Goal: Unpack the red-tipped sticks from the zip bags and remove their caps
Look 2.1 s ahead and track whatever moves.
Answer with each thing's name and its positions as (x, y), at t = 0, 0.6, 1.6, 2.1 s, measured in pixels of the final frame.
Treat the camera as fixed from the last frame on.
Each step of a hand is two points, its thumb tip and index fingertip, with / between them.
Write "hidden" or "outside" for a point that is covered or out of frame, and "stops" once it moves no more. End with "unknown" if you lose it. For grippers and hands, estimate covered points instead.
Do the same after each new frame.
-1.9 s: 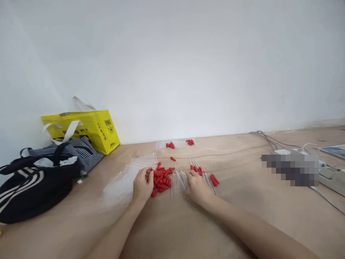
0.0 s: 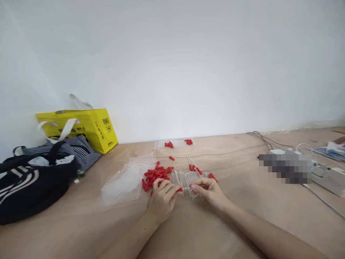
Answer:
red rubber cap: (180, 189) (182, 201) (144, 171) hidden
clear thin stick: (188, 189) (189, 201) (186, 173) (179, 176)
left hand: (180, 191)/(183, 191) (181, 199)/(178, 203) (144, 172)/(144, 166) (145, 174)/(143, 174)
right hand: (192, 188)/(190, 189) (195, 200)/(192, 203) (193, 183)/(182, 173) (182, 186)/(178, 182)

